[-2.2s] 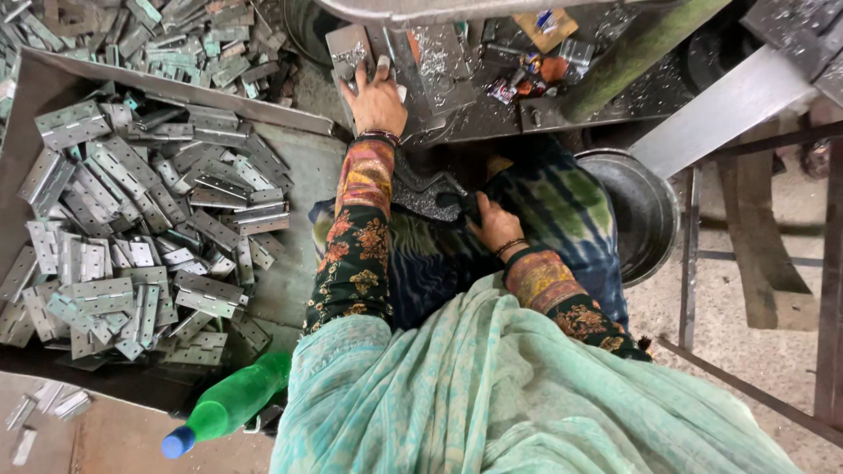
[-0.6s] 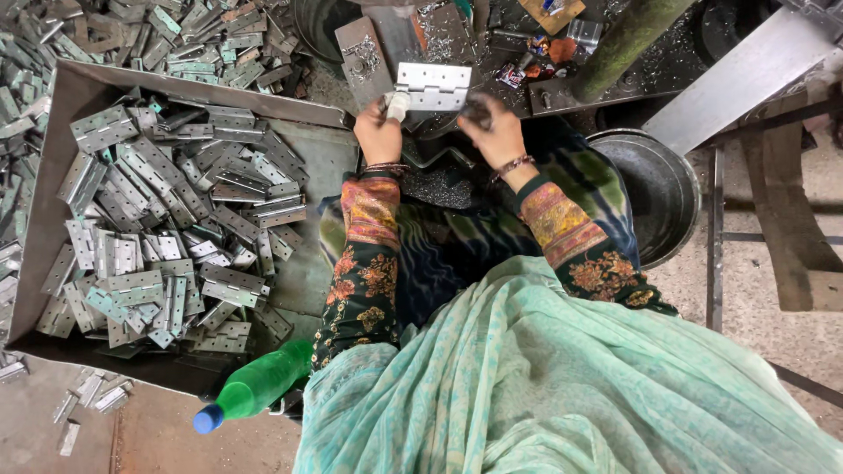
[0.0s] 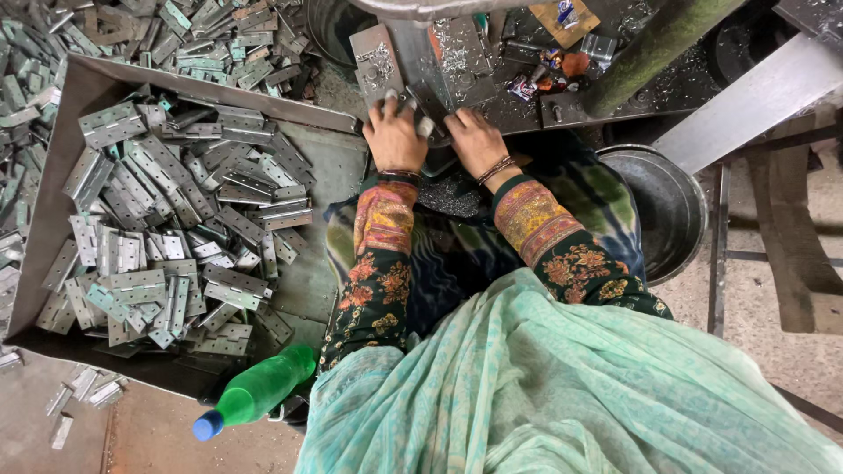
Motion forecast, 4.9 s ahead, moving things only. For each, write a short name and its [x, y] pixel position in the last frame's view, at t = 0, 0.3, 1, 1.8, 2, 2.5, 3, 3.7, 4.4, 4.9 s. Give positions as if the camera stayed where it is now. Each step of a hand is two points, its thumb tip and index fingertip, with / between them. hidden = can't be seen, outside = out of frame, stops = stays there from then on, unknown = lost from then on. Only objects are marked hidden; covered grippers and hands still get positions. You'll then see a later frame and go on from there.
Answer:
steel butt hinge: [421, 111] [421, 98] [420, 82] [412, 54] [414, 48] [416, 58] [403, 42] stops
steel butt hinge: hidden hidden hidden hidden hidden hidden hidden [279, 185] [306, 189] [322, 181]
left hand: [424, 126]/[407, 99] [439, 125]/[416, 104] [421, 120]/[416, 106] [405, 85]/[404, 70] [416, 94]/[409, 79] [417, 90]/[410, 75] unknown
right hand: [456, 136]/[448, 122] [464, 153]/[461, 121] [491, 218]/[503, 183] [486, 210]/[500, 179] [489, 213]/[504, 182] [489, 214]/[503, 184] [519, 201]/[509, 179] [519, 201]/[506, 175] [516, 204]/[505, 180] [512, 206]/[504, 185]

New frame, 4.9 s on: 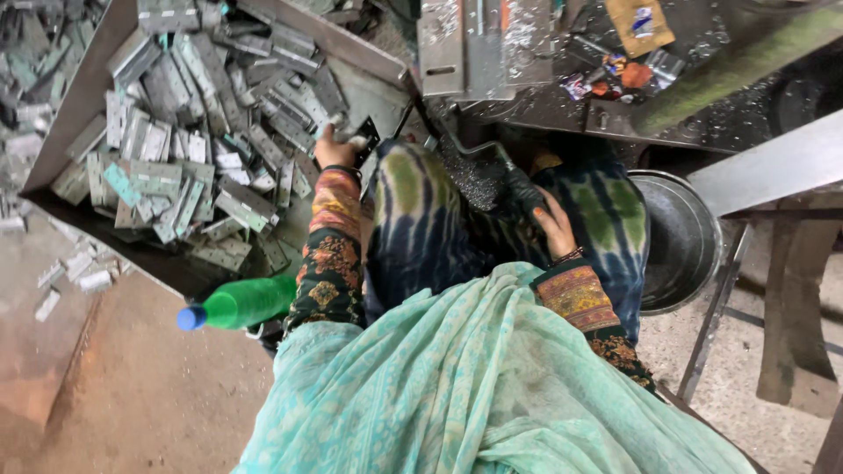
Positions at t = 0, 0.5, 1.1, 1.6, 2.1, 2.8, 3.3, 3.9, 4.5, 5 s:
steel butt hinge: [360, 137] [478, 69] [474, 55] [476, 45] [475, 36] [474, 33] [475, 37] [475, 32] [475, 17] [476, 74]
bent metal lever with black grip: [526, 194] [523, 191] [517, 186] [511, 189] [509, 193] [511, 195] [508, 188] [509, 180] [507, 176] [513, 167]
left hand: [363, 138]/[337, 115] [477, 107]/[483, 91] [469, 86]/[473, 76] [475, 79]/[479, 75] [477, 80]/[478, 76] [466, 78]/[466, 66] [464, 68]/[463, 51] [467, 70]/[466, 57] [471, 64]/[465, 49] [466, 109]/[466, 94]
right hand: [536, 210]/[533, 188] [531, 207]/[531, 184] [516, 209]/[533, 181] [501, 203]/[524, 175] [499, 205]/[522, 182] [501, 205]/[523, 181] [503, 206]/[524, 181] [504, 199]/[525, 175] [502, 196]/[523, 172] [506, 189]/[527, 167]

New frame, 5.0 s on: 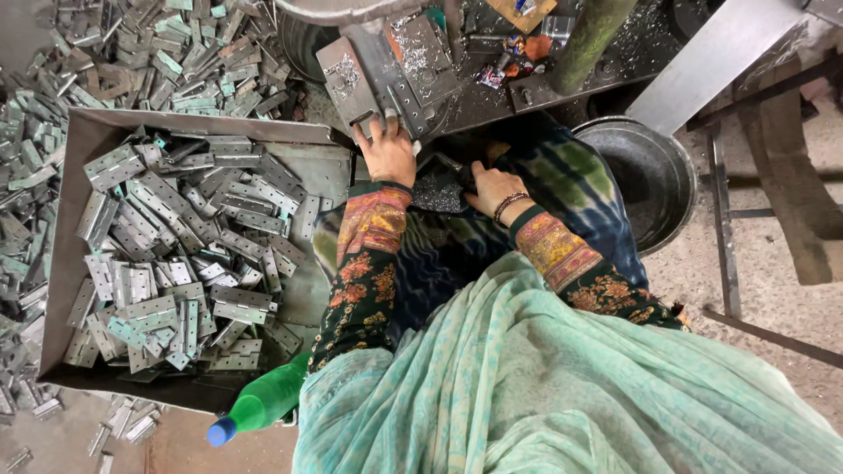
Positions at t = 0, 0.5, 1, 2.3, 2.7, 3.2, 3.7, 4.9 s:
steel butt hinge: [399, 109] [401, 112] [406, 94] [389, 91] [388, 80] [381, 74] [378, 68] [351, 57]
bent metal lever with black grip: [466, 176] [474, 178] hidden [474, 197] [483, 200] [478, 202] [478, 196] [470, 193]
left hand: [403, 142]/[398, 129] [395, 133]/[391, 119] [381, 121]/[366, 102] [395, 126]/[389, 115] [394, 111]/[385, 97] [385, 110]/[380, 90] [384, 109]/[379, 90] [307, 132]/[289, 115]
right hand: [468, 198]/[479, 170] [463, 180]/[476, 154] [439, 108]/[443, 85] [479, 218]/[480, 178] [486, 219]/[494, 185] [487, 222]/[496, 188] [492, 220]/[499, 185] [483, 217]/[487, 186]

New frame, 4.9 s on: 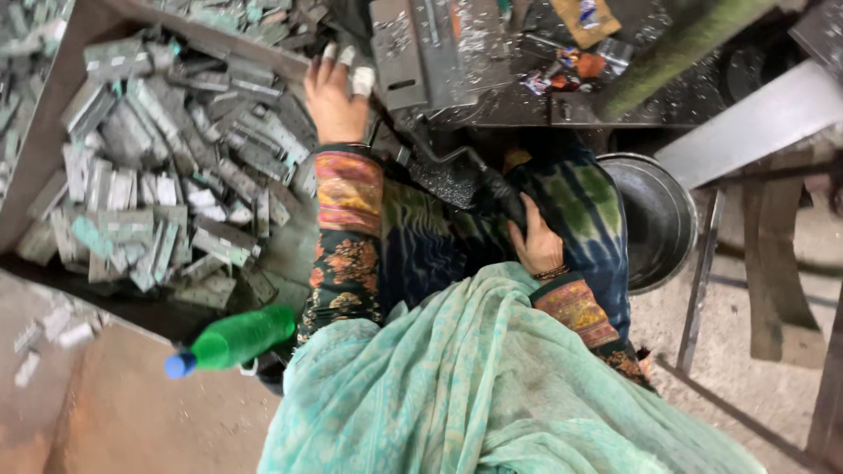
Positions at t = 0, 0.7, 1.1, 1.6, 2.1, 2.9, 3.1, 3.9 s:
steel butt hinge: [327, 180] [327, 180] [329, 175] [322, 180] [312, 153] [431, 79] [430, 80] [433, 66]
left hand: [360, 90]/[345, 65] [323, 192]/[310, 178] [333, 180]/[313, 161] [335, 182]/[309, 163] [311, 153]/[292, 133] [418, 105]/[417, 79] [434, 116]/[430, 101] [436, 98]/[432, 94]
right hand: [512, 225]/[526, 195] [503, 215]/[510, 189] [505, 213]/[514, 188] [507, 214]/[515, 188] [510, 214]/[519, 189] [506, 224]/[517, 195] [503, 224]/[517, 192] [506, 227]/[526, 218]

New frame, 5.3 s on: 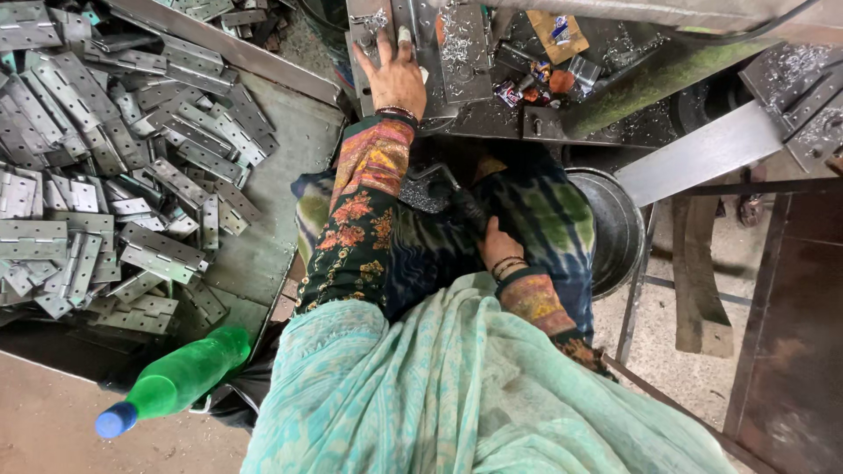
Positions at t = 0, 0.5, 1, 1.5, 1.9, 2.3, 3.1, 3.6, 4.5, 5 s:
steel butt hinge: [416, 42] [416, 58] [416, 88] [472, 108] [441, 93] hidden hidden [413, 62] [415, 51] [415, 45]
bent metal lever with black grip: [473, 212] [478, 200] [481, 200] hidden hidden hidden hidden [487, 200] [475, 206] [477, 208]
left hand: [411, 79]/[407, 76] [417, 103]/[413, 95] [419, 119]/[418, 109] [437, 98]/[435, 87] [394, 91]/[396, 59] [423, 104]/[417, 95] [434, 87]/[428, 73] [422, 100]/[417, 92] [422, 104]/[417, 101] [421, 81]/[415, 79]
right hand: [478, 240]/[495, 222] [485, 229]/[504, 215] [484, 223]/[502, 205] [487, 147]/[504, 118] [473, 123]/[470, 99] [458, 158]/[464, 133] [479, 222]/[499, 200] [487, 229]/[506, 213] [476, 235]/[496, 220] [480, 235]/[498, 216]

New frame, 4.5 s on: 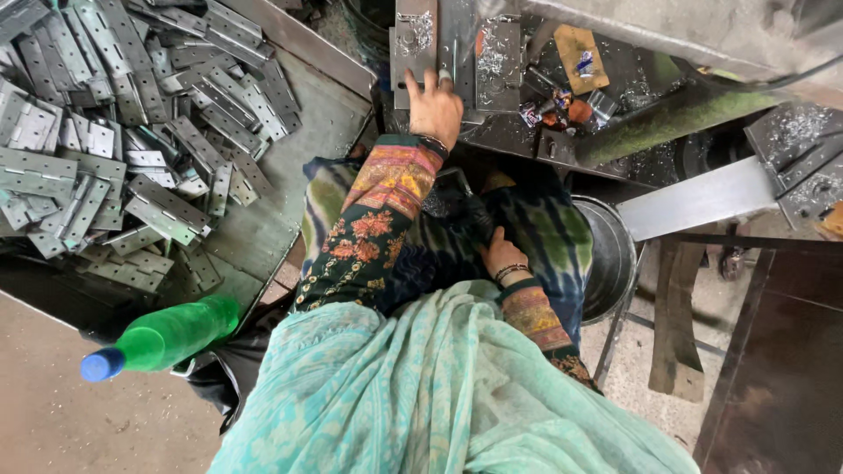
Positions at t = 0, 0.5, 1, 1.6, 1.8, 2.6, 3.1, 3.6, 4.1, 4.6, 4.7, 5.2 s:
steel butt hinge: [454, 63] [454, 57] [454, 60] [454, 58] [458, 57] [451, 47] [445, 38] [440, 23] stops
steel butt hinge: hidden hidden hidden hidden hidden hidden hidden [207, 132] [187, 97] [213, 121] [218, 123] [332, 86]
left hand: [451, 113]/[446, 110] [452, 92]/[447, 90] [449, 99]/[445, 93] [443, 104]/[443, 93] [446, 101]/[444, 89] [440, 106]/[436, 95] [438, 86]/[434, 69] [310, 93]/[296, 70] [221, 96]/[166, 86] [223, 123]/[180, 107] [221, 126]/[181, 107] [302, 99]/[285, 65]
right hand: [478, 248]/[498, 237] [483, 247]/[502, 232] [484, 245]/[502, 230] [484, 246]/[502, 230] [482, 249]/[499, 231] [484, 248]/[500, 233] [477, 248]/[493, 232] [486, 245]/[495, 219] stops

